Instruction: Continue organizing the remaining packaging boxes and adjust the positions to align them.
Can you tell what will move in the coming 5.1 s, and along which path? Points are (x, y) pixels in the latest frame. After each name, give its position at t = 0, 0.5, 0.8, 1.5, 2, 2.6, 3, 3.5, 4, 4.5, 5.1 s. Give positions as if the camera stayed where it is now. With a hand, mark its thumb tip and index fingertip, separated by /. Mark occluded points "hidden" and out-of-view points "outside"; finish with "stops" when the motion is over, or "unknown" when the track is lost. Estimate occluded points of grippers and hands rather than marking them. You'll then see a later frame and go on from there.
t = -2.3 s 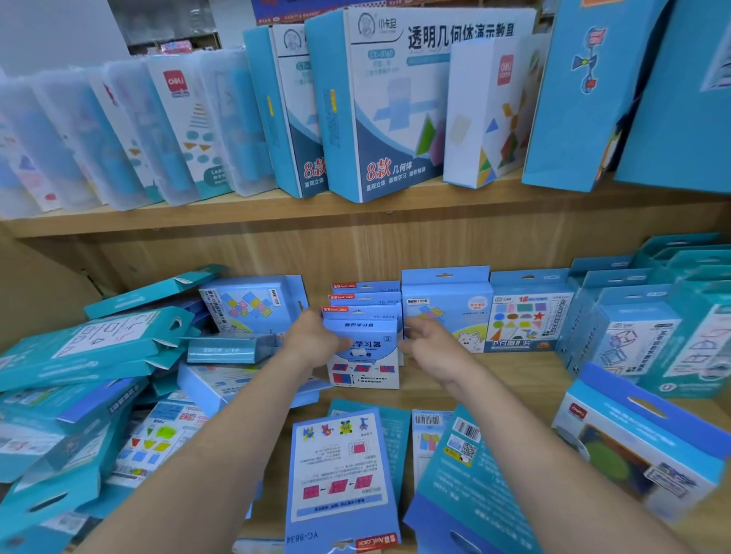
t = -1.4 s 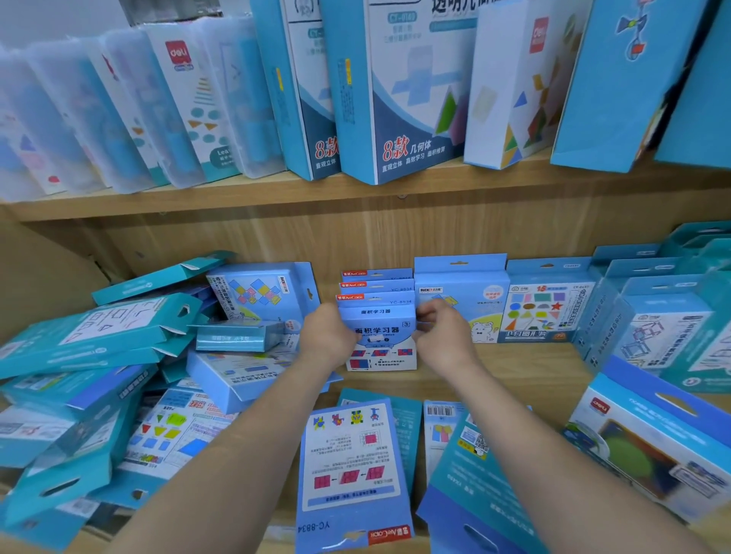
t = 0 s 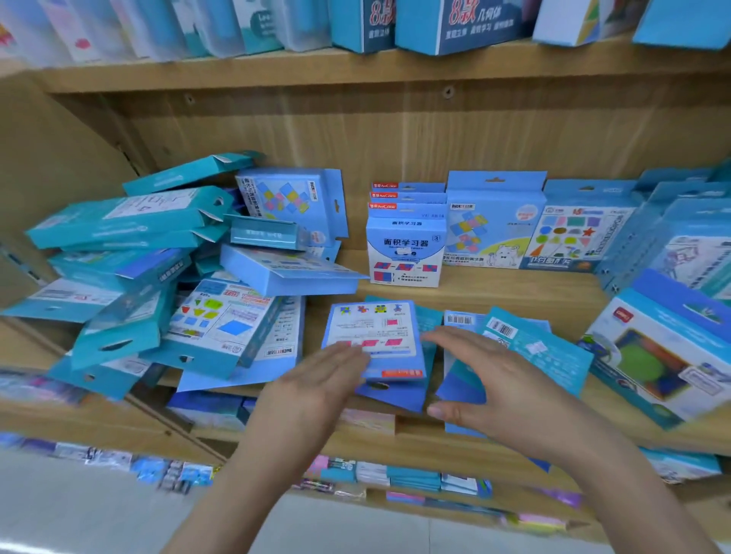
blue and white area-learning box with price sticker: (375, 337) (409, 304) (416, 306) (458, 224) (406, 257) (408, 265) (409, 263) (411, 263) (402, 268) stops
teal Deli window box with green disc: (662, 352) (662, 352) (662, 352) (662, 352) (662, 352) (662, 352) (662, 352) (662, 352) (662, 352) (662, 352) outside
left hand: (343, 388)/(365, 360) (353, 285)/(343, 260) (367, 308)/(358, 275) (388, 352)/(400, 318) (370, 283)/(385, 243) (396, 248)/(376, 214) (381, 246)/(376, 207) (385, 249)/(377, 198) (479, 373)/(474, 372) (569, 385)/(556, 376) (658, 342)/(660, 262)
right hand: (422, 404)/(414, 321) (437, 305)/(446, 274) (442, 306)/(452, 285) (485, 230)/(499, 208) (426, 257)/(433, 240) (440, 256)/(427, 240) (442, 260)/(421, 236) (471, 255)/(475, 216) (638, 314)/(647, 280) outside outside

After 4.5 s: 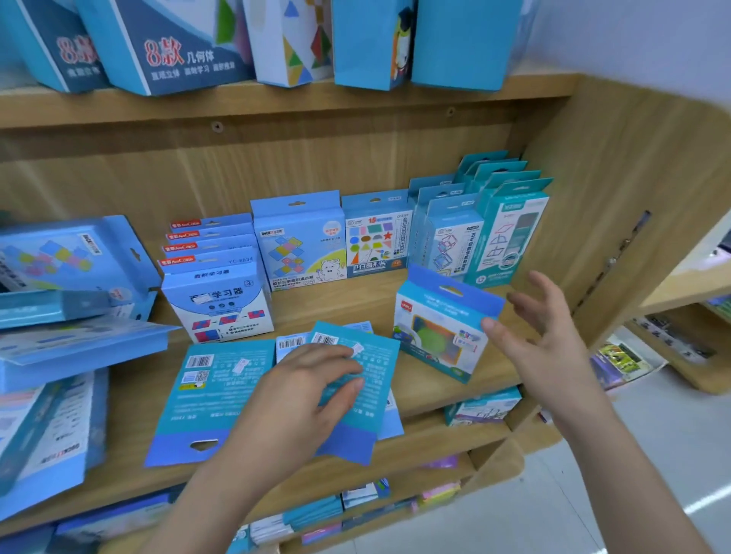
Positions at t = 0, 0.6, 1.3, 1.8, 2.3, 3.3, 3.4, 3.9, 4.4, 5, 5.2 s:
teal Deli window box with green disc: (443, 326) (476, 296) (194, 238) (109, 227) (168, 270) (193, 397) (197, 407) (205, 398) stops
light blue box with bear and cube nets: (74, 346) (74, 346) (74, 346) (74, 346) (55, 328) outside outside (315, 228) (326, 257) (307, 257) (307, 256)
left hand: (361, 380)/(363, 372) (425, 319)/(408, 256) (151, 266)/(138, 207) (69, 337)/(70, 274) (28, 355)/(19, 328) outside outside (283, 223)/(281, 183) (217, 306)/(183, 224) (211, 301)/(166, 236) (213, 298)/(167, 232)
right hand: (480, 318)/(522, 267) (476, 300)/(487, 267) (220, 270)/(218, 227) (156, 224)/(176, 207) (213, 261)/(222, 243) (222, 364)/(253, 344) (225, 372)/(255, 345) (340, 234)/(347, 176) (346, 255)/(352, 226) (331, 250)/(337, 230) (331, 249)/(339, 237)

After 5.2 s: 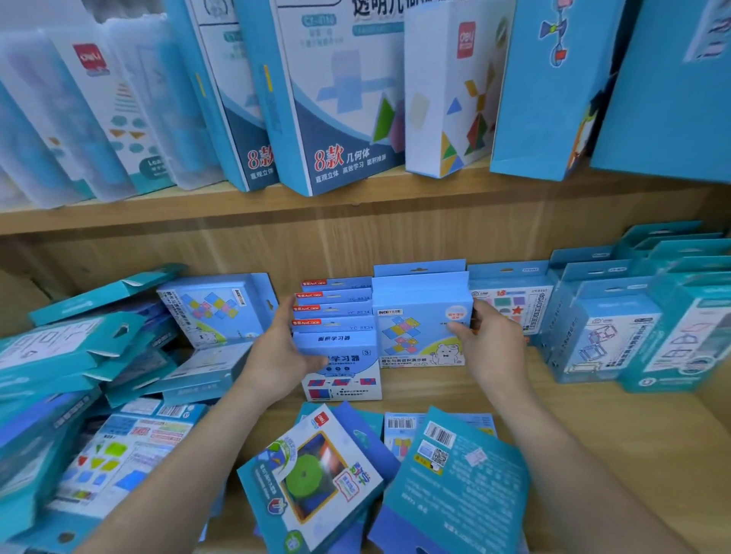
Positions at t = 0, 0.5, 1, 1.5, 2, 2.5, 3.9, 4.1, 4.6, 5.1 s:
teal Deli window box with green disc: (455, 489) (455, 489) (455, 489) (455, 489) (455, 489) (538, 433) (542, 372) (575, 391) (599, 455) (578, 477)
light blue box with bear and cube nets: (421, 322) (424, 322) (422, 319) (427, 282) stops
light blue box with bear and cube nets: (401, 434) (401, 434) (401, 434) (401, 434) (401, 434) (401, 434) (401, 434) (401, 434) (417, 363) (455, 359)
left hand: (330, 363)/(298, 294) (336, 363)/(318, 313) (338, 364)/(323, 315) (328, 470)/(340, 443) outside/(352, 486) (414, 498)/(411, 427) outside/(463, 519) (431, 539)/(463, 499) (391, 344)/(398, 353) (459, 319)/(455, 330)
right hand: (450, 323)/(460, 310) (451, 325)/(468, 304) (391, 348)/(395, 296) (386, 526)/(379, 432) outside/(408, 489) (585, 415)/(578, 448) (569, 336)/(594, 321) (609, 350)/(633, 342) (636, 405)/(647, 403) (616, 440)/(616, 414)

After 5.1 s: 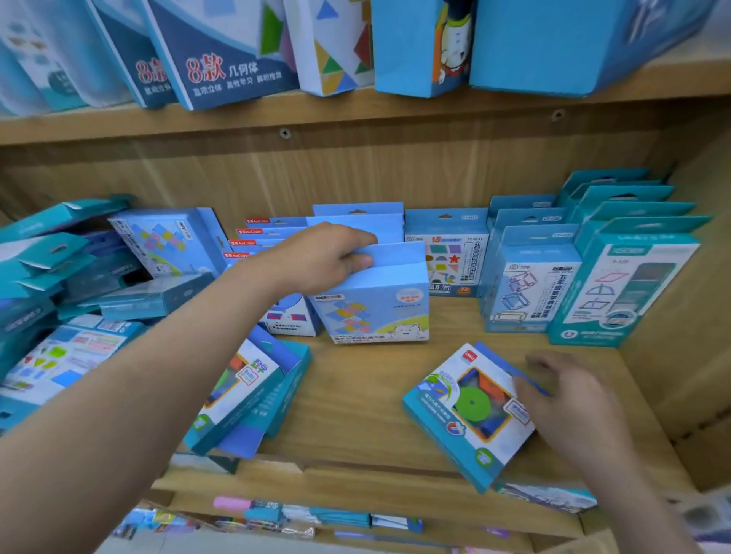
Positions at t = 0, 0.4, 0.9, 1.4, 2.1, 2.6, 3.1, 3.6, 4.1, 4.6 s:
blue and white area-learning box with price sticker: (290, 313) (290, 313) (279, 300) (287, 302) (301, 302) (301, 302) (301, 302) (301, 302) (301, 302) hidden
teal Deli window box with green disc: (474, 411) (458, 397) stops
light blue box with bear and cube nets: (375, 297) (366, 281) (355, 280) (352, 278) (308, 266) stops
light blue box with bear and cube nets: (171, 241) (171, 241) (171, 241) (171, 241) (171, 241) (171, 241) (189, 239) (173, 237) (100, 202) (182, 256)
left hand: (370, 255)/(360, 264) (322, 232)/(323, 200) (269, 288)/(230, 227) (269, 296)/(244, 228) (272, 303)/(265, 226) (275, 306)/(272, 226) (173, 237)/(185, 204) (139, 226)/(141, 200) outside/(21, 174) (112, 241)/(119, 204)
right hand: (516, 382)/(525, 359) (391, 294)/(409, 242) (382, 270)/(391, 265) (381, 279)/(391, 274) (347, 309)/(336, 251) (339, 302)/(332, 251) (240, 253)/(253, 221) (249, 298)/(250, 246) (132, 227)/(127, 209) (182, 261)/(235, 156)

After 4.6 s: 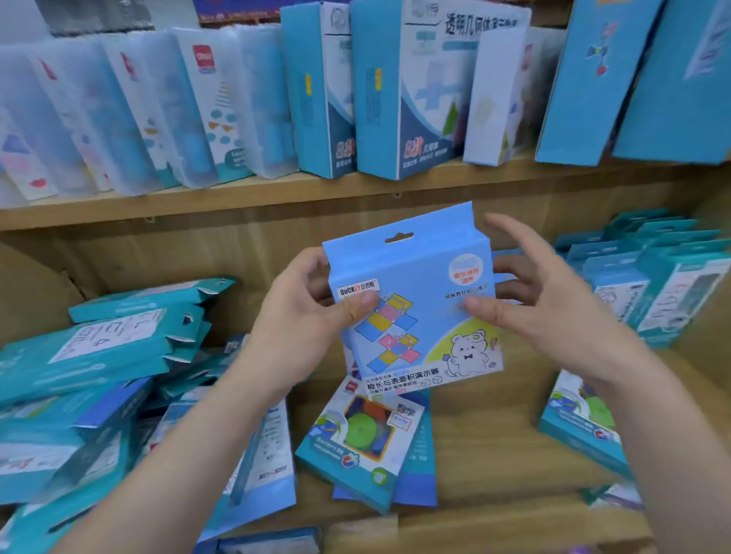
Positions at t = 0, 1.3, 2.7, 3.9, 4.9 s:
light blue box with bear and cube nets: (416, 303) (476, 327) stops
blue box with wireframe cuboid drawings: (264, 359) (264, 359) (300, 349) (290, 313) (378, 414)
left hand: (378, 294)/(359, 262) (386, 338)/(358, 283) (322, 339)/(318, 309) (225, 454)/(229, 445) (323, 356)/(319, 353)
right hand: (463, 303)/(479, 215) (493, 336)/(510, 281) (396, 333)/(390, 288) (333, 296)/(318, 298) (438, 389)/(437, 370)

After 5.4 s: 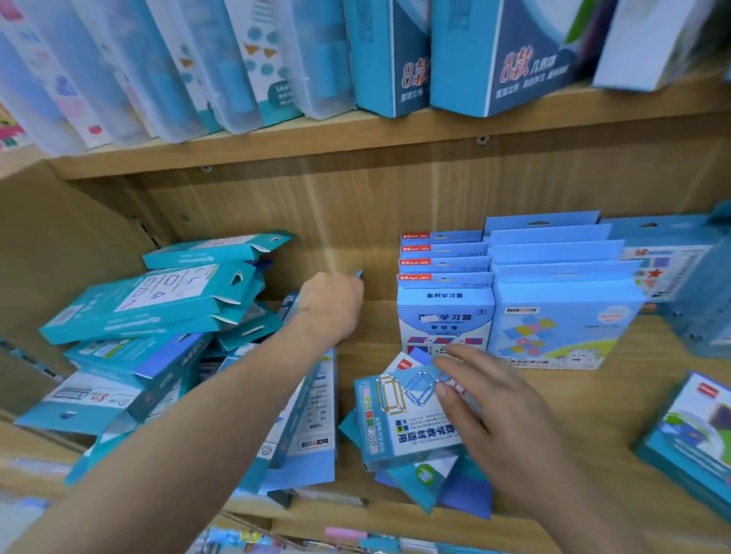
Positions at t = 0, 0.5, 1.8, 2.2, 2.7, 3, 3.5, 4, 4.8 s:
teal Deli window box with green disc: (694, 440) (694, 440) (694, 440) (694, 440) (694, 440) (694, 440) outside outside outside
blue box with colorful shapes: (314, 299) (329, 272) (364, 272) stops
left hand: (345, 297)/(345, 287) (271, 235)/(279, 229) (348, 283)/(351, 239) (363, 265)/(359, 238) (361, 257)/(371, 242) (465, 357)/(491, 363) outside/(718, 442) outside outside
right hand: (440, 385)/(429, 360) (434, 371)/(424, 339) (438, 310)/(431, 266) (448, 314)/(439, 280) (485, 307)/(480, 274) (609, 370)/(610, 345) outside outside outside/(728, 386)

